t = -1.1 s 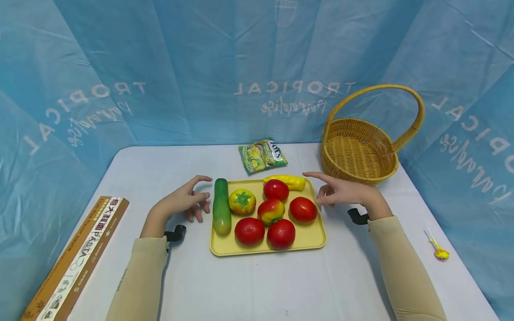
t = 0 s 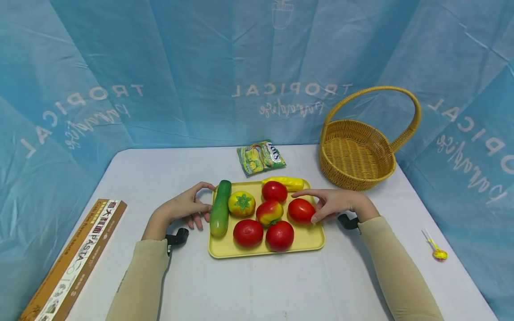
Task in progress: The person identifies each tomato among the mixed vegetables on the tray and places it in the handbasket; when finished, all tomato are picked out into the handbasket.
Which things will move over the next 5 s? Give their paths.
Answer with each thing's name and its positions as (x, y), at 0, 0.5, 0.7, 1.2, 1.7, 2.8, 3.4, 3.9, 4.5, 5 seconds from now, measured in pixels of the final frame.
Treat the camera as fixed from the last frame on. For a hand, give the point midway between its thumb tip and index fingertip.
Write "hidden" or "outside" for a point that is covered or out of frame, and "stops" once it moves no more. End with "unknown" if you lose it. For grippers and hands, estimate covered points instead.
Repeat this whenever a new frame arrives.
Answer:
red and yellow tomato: (301, 210) (300, 211) (301, 211) (302, 209) (298, 197) (340, 141) (345, 147) (342, 151) (338, 152) (341, 141)
right hand: (296, 209) (295, 209) (296, 209) (297, 208) (292, 196) (335, 141) (341, 144) (337, 149) stops

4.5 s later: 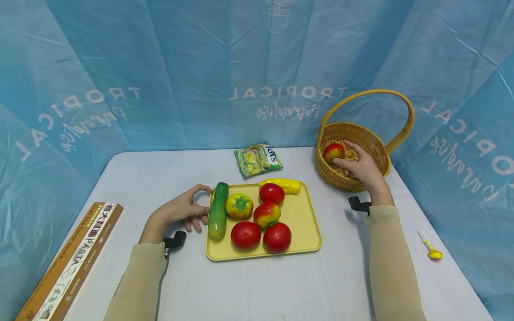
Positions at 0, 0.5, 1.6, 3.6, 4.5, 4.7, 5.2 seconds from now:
red and yellow tomato: (334, 153) (334, 142) stops
red and yellow tomato: (271, 193) (271, 193) (271, 193) (272, 194) (273, 192) (275, 190) (282, 182)
right hand: (333, 150) (333, 149) (286, 166) (265, 192) (266, 191) (268, 189) (276, 180)

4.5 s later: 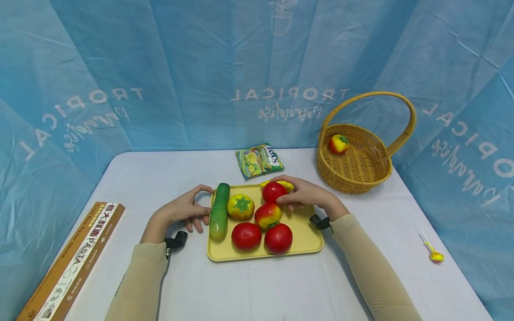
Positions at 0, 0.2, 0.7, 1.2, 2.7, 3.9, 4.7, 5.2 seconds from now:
red and yellow tomato: (275, 193) (276, 191) (283, 183) (297, 171) (339, 155) (351, 155) (367, 169) (367, 169)
right hand: (268, 192) (269, 190) (277, 181) (291, 169) (334, 151) (334, 150) (302, 163) (284, 183)

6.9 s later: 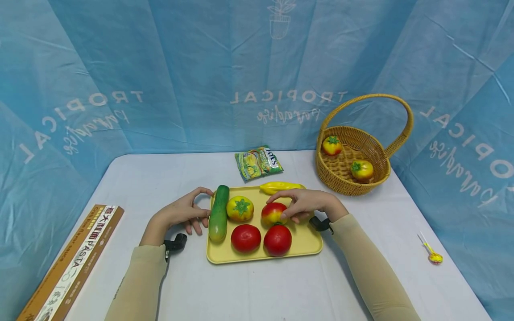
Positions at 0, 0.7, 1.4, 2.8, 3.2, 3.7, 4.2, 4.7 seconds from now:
red and yellow tomato: (275, 215) (280, 202) (319, 163) (337, 158) (342, 160) (344, 163) stops
right hand: (269, 211) (275, 199) (316, 160) (333, 153) (333, 154) (331, 151) (310, 154) (291, 170)

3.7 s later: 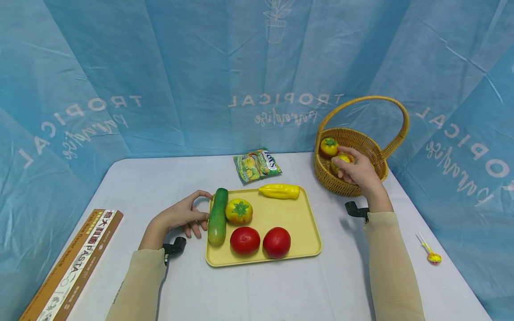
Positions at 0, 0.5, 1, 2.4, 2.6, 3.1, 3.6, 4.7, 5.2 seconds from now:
red tomato: (276, 243) (276, 243) (276, 243) (277, 242) (277, 242) (277, 242) (278, 237) (293, 189) (315, 165)
right hand: (328, 153) (308, 156) (289, 172) (272, 236) (272, 237) (271, 238) (273, 233) (291, 185) (314, 162)

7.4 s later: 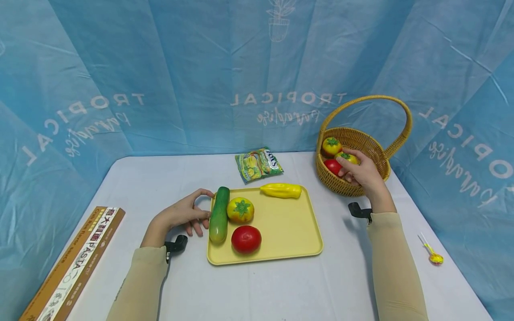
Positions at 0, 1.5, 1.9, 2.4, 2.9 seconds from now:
right hand: (335, 154) (281, 165) (263, 170) (246, 190) (239, 202)

